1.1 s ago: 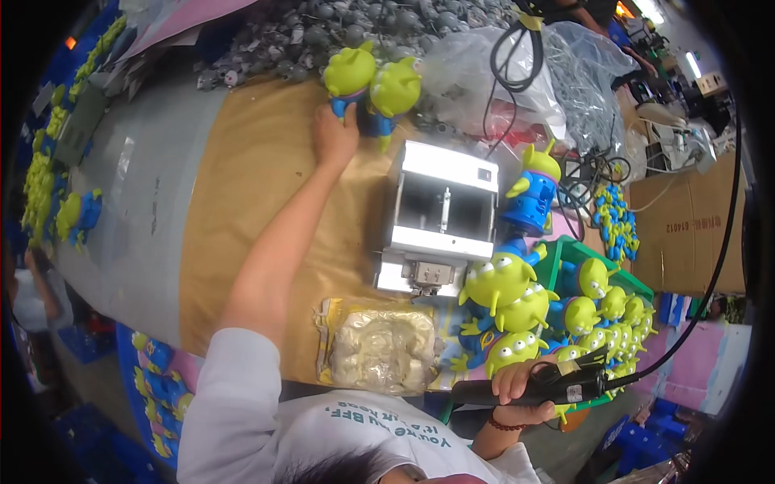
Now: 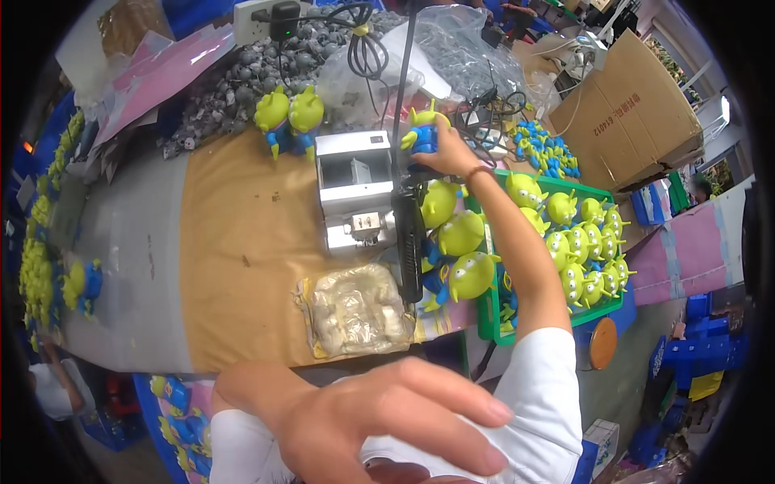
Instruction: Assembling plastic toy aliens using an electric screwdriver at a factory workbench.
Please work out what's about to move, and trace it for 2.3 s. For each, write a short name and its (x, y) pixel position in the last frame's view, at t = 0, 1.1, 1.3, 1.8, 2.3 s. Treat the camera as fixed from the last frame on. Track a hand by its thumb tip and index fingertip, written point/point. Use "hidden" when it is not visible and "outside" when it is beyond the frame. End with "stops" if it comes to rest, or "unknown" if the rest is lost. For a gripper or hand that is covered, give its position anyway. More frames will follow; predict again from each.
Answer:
green and blue toy alien: (424, 133) (474, 123) (482, 124) stops
clear plastic bag of screws: hidden (419, 147) (419, 147) (424, 132) (491, 45)
left hand: outside (421, 469)/(445, 482) (406, 357)/(416, 365) (265, 324)/(267, 312) (314, 300)/(347, 299)
right hand: (417, 160)/(439, 118) (470, 118)/(483, 93) (413, 130)/(406, 106) (428, 96)/(435, 102) outside/(544, 3)

